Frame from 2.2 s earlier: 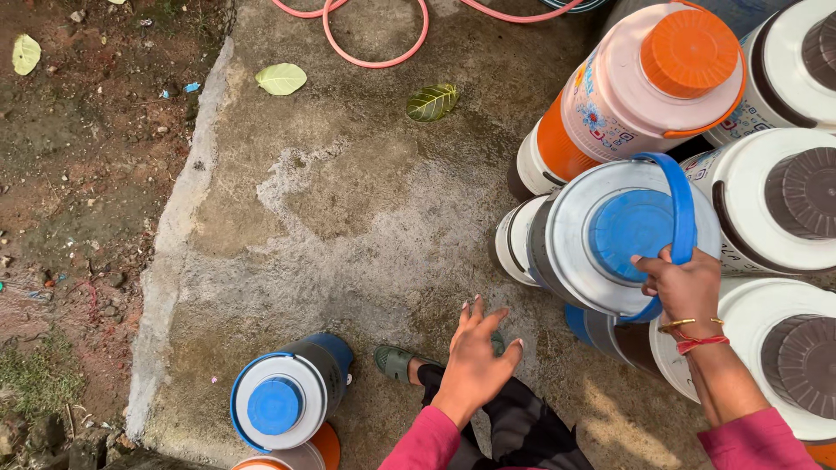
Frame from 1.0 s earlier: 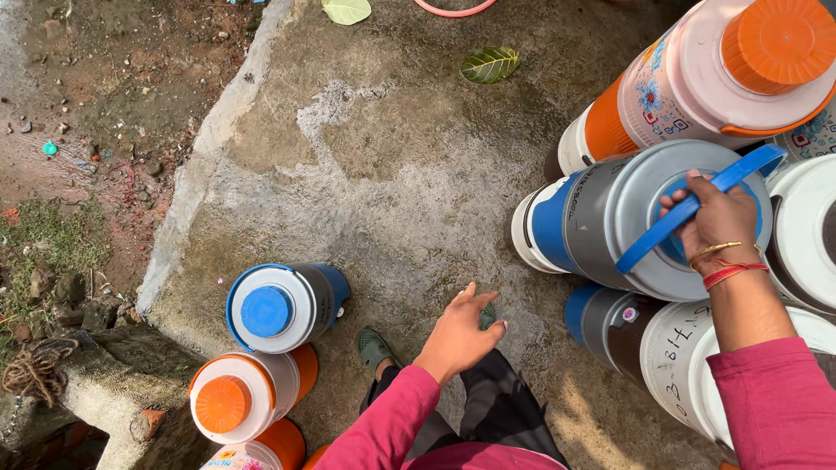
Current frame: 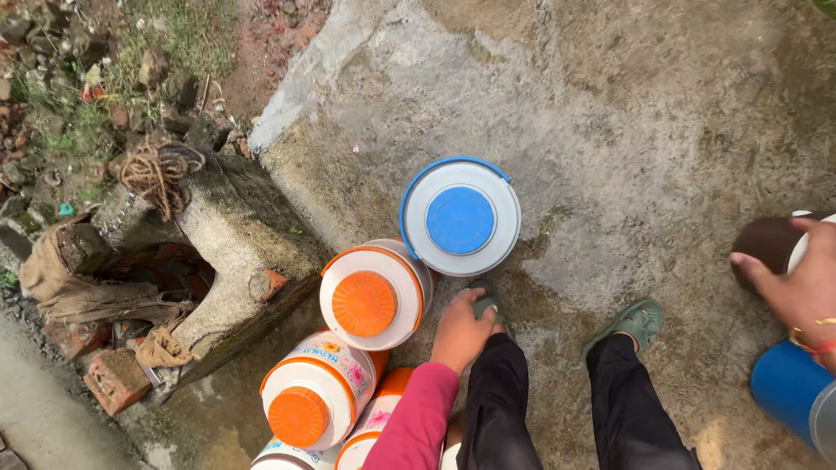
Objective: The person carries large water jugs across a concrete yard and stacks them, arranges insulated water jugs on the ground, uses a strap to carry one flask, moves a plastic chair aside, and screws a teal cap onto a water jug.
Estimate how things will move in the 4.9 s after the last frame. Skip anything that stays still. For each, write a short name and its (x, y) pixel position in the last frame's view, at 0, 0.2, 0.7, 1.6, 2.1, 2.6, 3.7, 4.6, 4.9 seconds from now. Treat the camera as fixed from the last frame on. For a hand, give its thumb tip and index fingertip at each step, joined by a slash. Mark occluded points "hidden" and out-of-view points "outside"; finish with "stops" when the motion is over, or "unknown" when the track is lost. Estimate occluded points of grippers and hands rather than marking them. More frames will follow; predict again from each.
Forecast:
blue and grey insulated jug: (460, 217) (460, 217) (467, 218) (537, 266) (707, 375) (781, 383) (746, 354) stops
orange and pale pink insulated jug: (375, 295) (375, 295) (375, 295) (375, 295) (375, 295) (375, 295) (375, 289) (381, 297) (410, 291)
left hand: (492, 312)/(481, 292) (463, 303)/(450, 287) (466, 324)/(456, 306) (523, 348)/(511, 312) (597, 374)/(589, 335) (605, 392)/(598, 355) (414, 321)/(403, 301) (358, 287)/(355, 289) (406, 346)/(407, 344)
right hand: (680, 258)/(733, 218) (531, 243)/(549, 194) (456, 229)/(451, 144) (557, 307)/(565, 311) (739, 390)/(733, 402) outside (705, 303)/(702, 302) (474, 351)/(481, 342) (450, 364)/(468, 330)

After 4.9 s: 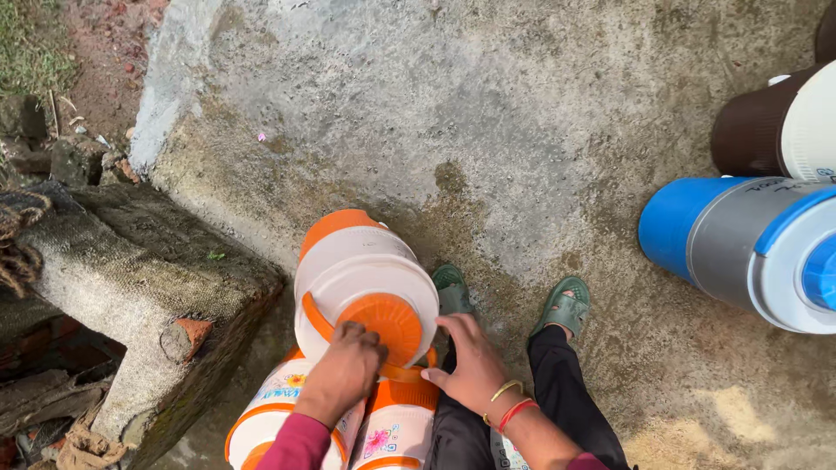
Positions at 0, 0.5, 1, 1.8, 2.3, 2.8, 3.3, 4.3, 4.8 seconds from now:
orange and pale pink insulated jug: (363, 294) (522, 268) (732, 106) outside outside outside outside hidden hidden
left hand: (374, 364)/(375, 359) (508, 329)/(509, 315) (643, 223)/(660, 170) (633, 131)/(645, 97) (662, 87)/(666, 57) outside outside outside outside
right hand: (431, 371)/(442, 323) (481, 341)/(502, 335) (756, 110)/(743, 116) outside outside (796, 192)/(794, 182) outside outside outside

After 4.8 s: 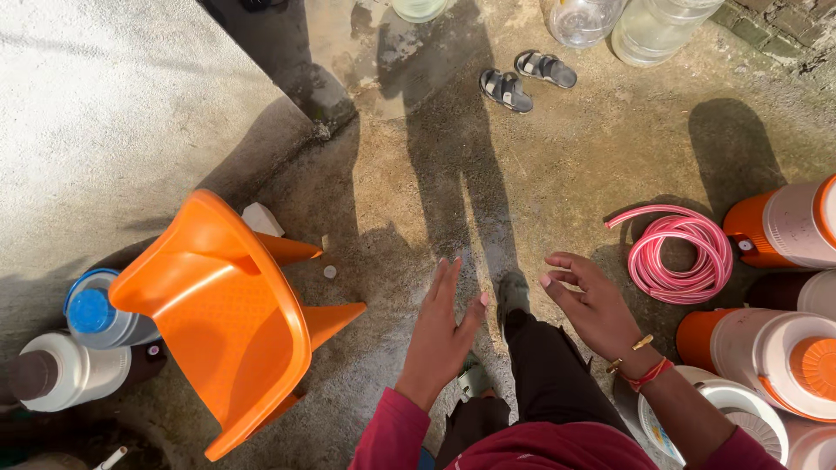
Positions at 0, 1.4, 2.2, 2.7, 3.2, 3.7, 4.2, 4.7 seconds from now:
large clear water jug with teal cap: (421, 8) (421, 8) (421, 8) (429, 17) (416, 29) (394, 45) (394, 64) (395, 98)
left hand: (484, 301)/(455, 261) outside outside outside outside outside outside outside
right hand: (547, 283)/(548, 261) outside outside outside outside outside outside outside/(355, 11)

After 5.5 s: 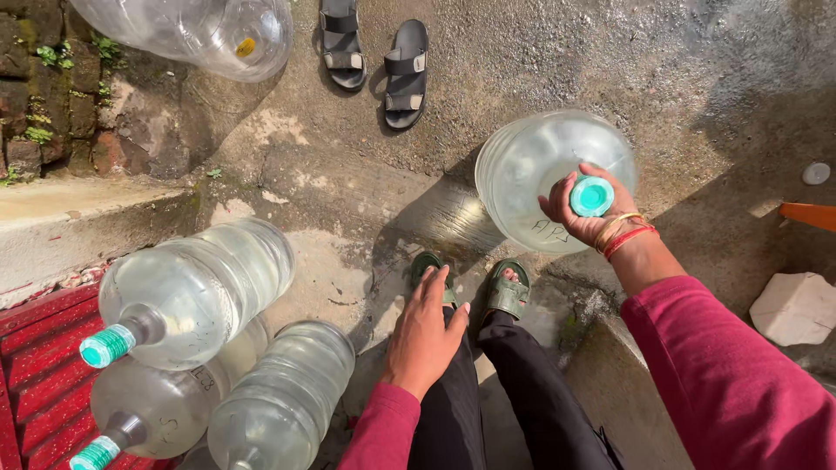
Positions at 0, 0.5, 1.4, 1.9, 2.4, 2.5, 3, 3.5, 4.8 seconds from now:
large clear water jug with teal cap: (555, 180) (541, 165) (646, 134) (763, 54) outside outside outside outside (735, 26)
left hand: (476, 290)/(446, 243) (457, 238)/(433, 197) (590, 222)/(562, 182) (656, 169)/(630, 126) (723, 128)/(695, 90) (736, 107)/(706, 75) outside outside (810, 9)/(726, 15)
right hand: (559, 121)/(497, 180) (556, 199)/(583, 148) (689, 154)/(657, 100) (774, 135)/(786, 143) outside outside outside outside unknown

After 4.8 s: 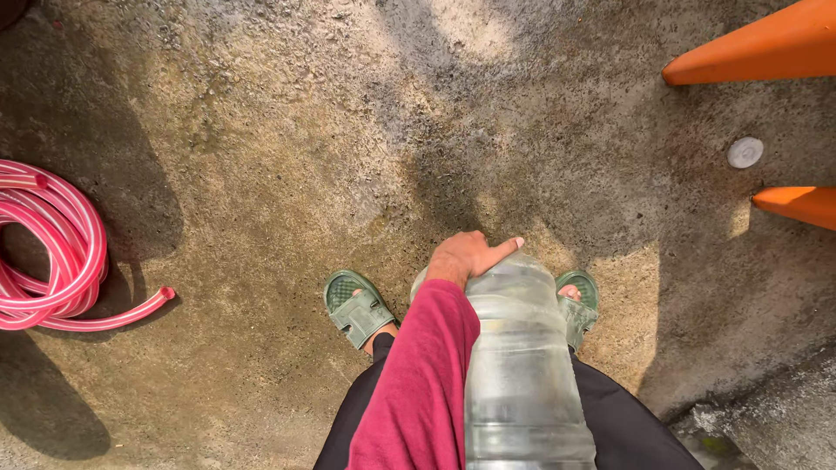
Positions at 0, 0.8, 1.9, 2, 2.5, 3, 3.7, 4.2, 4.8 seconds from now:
large clear water jug with teal cap: (516, 359) (363, 334) outside outside outside outside outside hidden hidden
left hand: (541, 235)/(486, 252) (131, 325)/(186, 317) outside outside outside outside outside unknown

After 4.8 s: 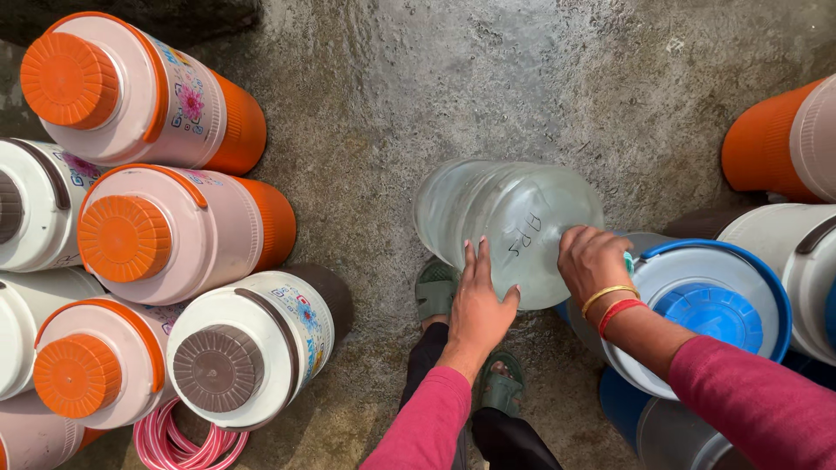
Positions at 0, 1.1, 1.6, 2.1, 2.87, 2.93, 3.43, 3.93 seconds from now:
large clear water jug with teal cap: (509, 230) (593, 49) outside outside outside outside outside outside
left hand: (517, 287)/(480, 235) (598, 130)/(569, 85) (662, 25)/outside outside outside outside outside outside
right hand: (584, 253)/(594, 232) (676, 126)/(674, 124) (748, 49)/(753, 39) outside outside outside outside outside

